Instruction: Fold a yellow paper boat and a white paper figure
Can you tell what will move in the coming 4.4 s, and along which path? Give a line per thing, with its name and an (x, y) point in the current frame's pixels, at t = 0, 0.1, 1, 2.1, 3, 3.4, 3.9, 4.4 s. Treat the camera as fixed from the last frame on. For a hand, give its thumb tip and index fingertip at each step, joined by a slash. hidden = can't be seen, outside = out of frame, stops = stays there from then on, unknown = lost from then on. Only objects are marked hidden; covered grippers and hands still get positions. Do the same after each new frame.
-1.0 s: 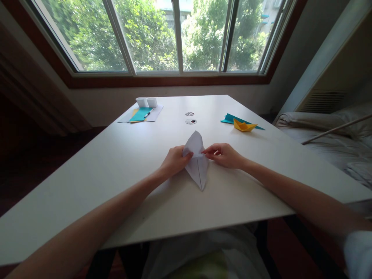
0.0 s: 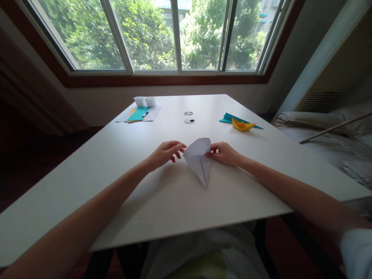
left hand: (185, 147)/(188, 150) (185, 152)/(187, 152) (192, 156)/(188, 160) (196, 163)/(199, 153) (199, 168)/(200, 156) (205, 184)/(198, 153) (198, 171)/(199, 156) (198, 175)/(200, 157)
right hand: (207, 154)/(206, 156) (207, 155)/(206, 156) (204, 155)/(203, 158) (207, 152)/(201, 151) (204, 163)/(199, 156) (204, 180)/(199, 155) (207, 165)/(197, 157) (206, 162)/(197, 159)

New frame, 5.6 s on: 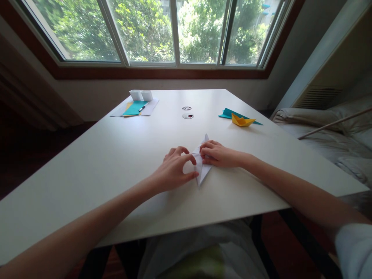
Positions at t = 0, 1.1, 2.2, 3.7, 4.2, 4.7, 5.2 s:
white folded paper figure: (202, 159) (208, 154) stops
left hand: (198, 175)/(196, 166) (190, 173)/(198, 173) (185, 171)/(192, 173) (190, 166)/(188, 168) (185, 166)/(188, 168) (188, 171)/(191, 172) (187, 169)/(190, 170)
right hand: (203, 162)/(203, 161) (207, 156)/(209, 156) (208, 156)/(208, 156) (208, 150)/(209, 150) stops

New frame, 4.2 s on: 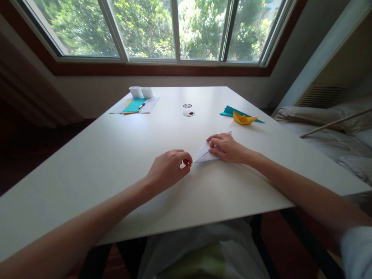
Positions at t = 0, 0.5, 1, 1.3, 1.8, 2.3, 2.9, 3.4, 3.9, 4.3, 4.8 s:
left hand: (187, 165)/(190, 166) (189, 169)/(192, 170) (189, 168)/(192, 169) (189, 163)/(190, 164) (187, 158)/(189, 159) (192, 170)/(193, 174) (190, 176)/(195, 178) (192, 174)/(197, 176) (194, 177)/(198, 177) (193, 177)/(201, 176) (195, 179)/(201, 179)
right hand: (210, 150)/(211, 151) (210, 152)/(210, 152) (210, 149)/(209, 151) (211, 146)/(211, 150) (211, 144)/(211, 148) (211, 154)/(212, 155) (211, 156)/(211, 156) (211, 156)/(210, 156) (211, 156)/(210, 156) (210, 156)/(210, 156) (215, 181)/(206, 154)

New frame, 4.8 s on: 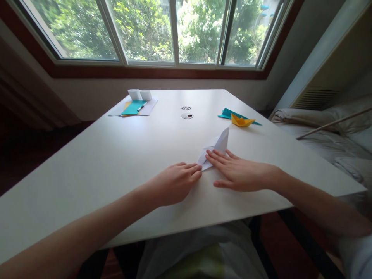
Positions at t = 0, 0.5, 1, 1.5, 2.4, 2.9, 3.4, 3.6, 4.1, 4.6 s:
white folded paper figure: (212, 153) (206, 153) (201, 155) (200, 155) (200, 155) (201, 158) (201, 160) (202, 164) (201, 165) (207, 175)
left hand: (193, 181)/(199, 181) (194, 183)/(195, 183) (196, 176)/(201, 176) (198, 177)/(208, 173) (196, 178)/(211, 170) (196, 183)/(212, 175) (196, 184)/(212, 176) (199, 176)/(206, 159) (200, 176)/(202, 159) (202, 170)/(204, 167)
right hand: (213, 183)/(204, 156) (213, 189)/(201, 160) (213, 152)/(204, 152) (208, 158)/(206, 151) (207, 149)/(210, 140) (209, 141)/(212, 138) (210, 152)/(203, 150) (209, 152)/(203, 152) (210, 150)/(206, 143) (207, 151)/(201, 146)

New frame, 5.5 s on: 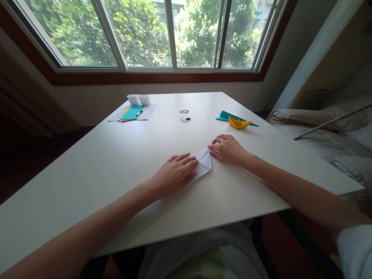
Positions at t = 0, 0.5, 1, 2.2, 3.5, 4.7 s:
left hand: (195, 172)/(200, 164) (183, 166)/(195, 162) (190, 167)/(194, 168) (190, 158)/(191, 156) (188, 165)/(188, 166) (190, 157)/(193, 160)
right hand: (210, 152)/(209, 149) (206, 163)/(194, 159) (201, 164)/(199, 164) (197, 158)/(195, 154) (203, 161)/(198, 162) (203, 157)/(202, 159)

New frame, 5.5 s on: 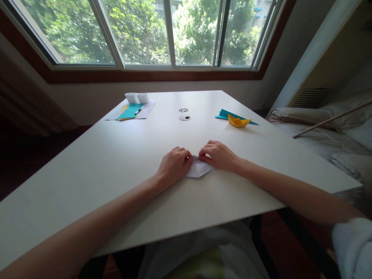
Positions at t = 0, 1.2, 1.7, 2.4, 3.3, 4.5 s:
left hand: (191, 157)/(190, 161) (190, 172)/(193, 172) (188, 171)/(197, 165) (182, 171)/(179, 174) (189, 166)/(196, 168) (195, 168)/(196, 171)
right hand: (201, 157)/(201, 159) (206, 164)/(201, 166) (207, 164)/(199, 164) (208, 164)/(200, 165) (206, 173)/(199, 168) (203, 167)/(201, 167)

